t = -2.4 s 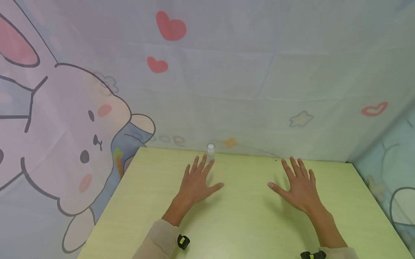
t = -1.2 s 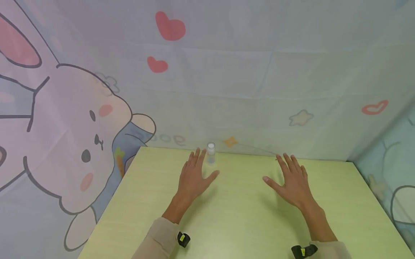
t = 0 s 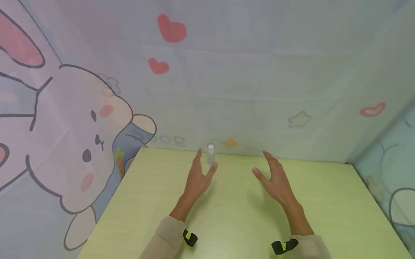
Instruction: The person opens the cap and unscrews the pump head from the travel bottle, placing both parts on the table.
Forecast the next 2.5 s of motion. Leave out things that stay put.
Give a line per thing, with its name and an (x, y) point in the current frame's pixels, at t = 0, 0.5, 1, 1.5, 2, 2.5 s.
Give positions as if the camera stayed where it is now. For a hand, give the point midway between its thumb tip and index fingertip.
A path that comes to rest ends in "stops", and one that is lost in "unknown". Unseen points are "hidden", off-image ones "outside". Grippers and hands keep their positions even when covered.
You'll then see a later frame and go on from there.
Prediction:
right hand: (255, 158) (246, 157) (236, 155) (225, 151) (215, 151) (213, 150)

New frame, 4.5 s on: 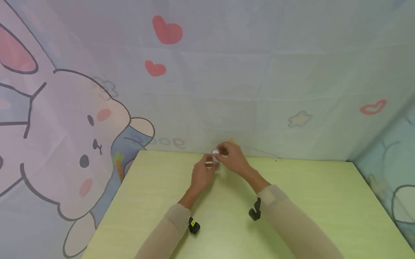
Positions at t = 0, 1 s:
small clear travel bottle: (215, 163) (222, 173)
clear plastic cap: (215, 152) (222, 160)
white pump head: (215, 154) (222, 162)
left hand: (215, 158) (221, 165)
right hand: (213, 151) (220, 159)

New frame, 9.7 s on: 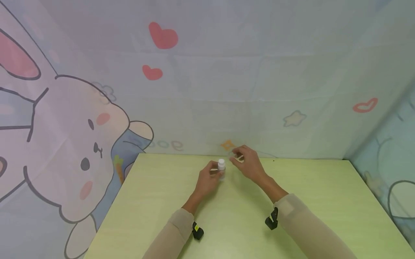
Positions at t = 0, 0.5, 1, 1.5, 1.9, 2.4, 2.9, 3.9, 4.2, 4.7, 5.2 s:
clear plastic cap: (232, 155) (232, 158) (232, 162) (232, 166) (232, 169) (231, 172) stops
right hand: (228, 154) (228, 157) (229, 160) (228, 164) (228, 167) stops

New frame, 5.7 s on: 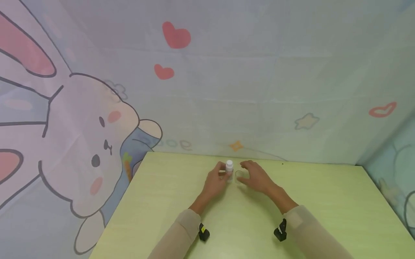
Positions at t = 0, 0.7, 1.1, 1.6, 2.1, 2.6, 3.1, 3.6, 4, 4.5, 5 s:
right hand: (236, 167) (226, 161) stops

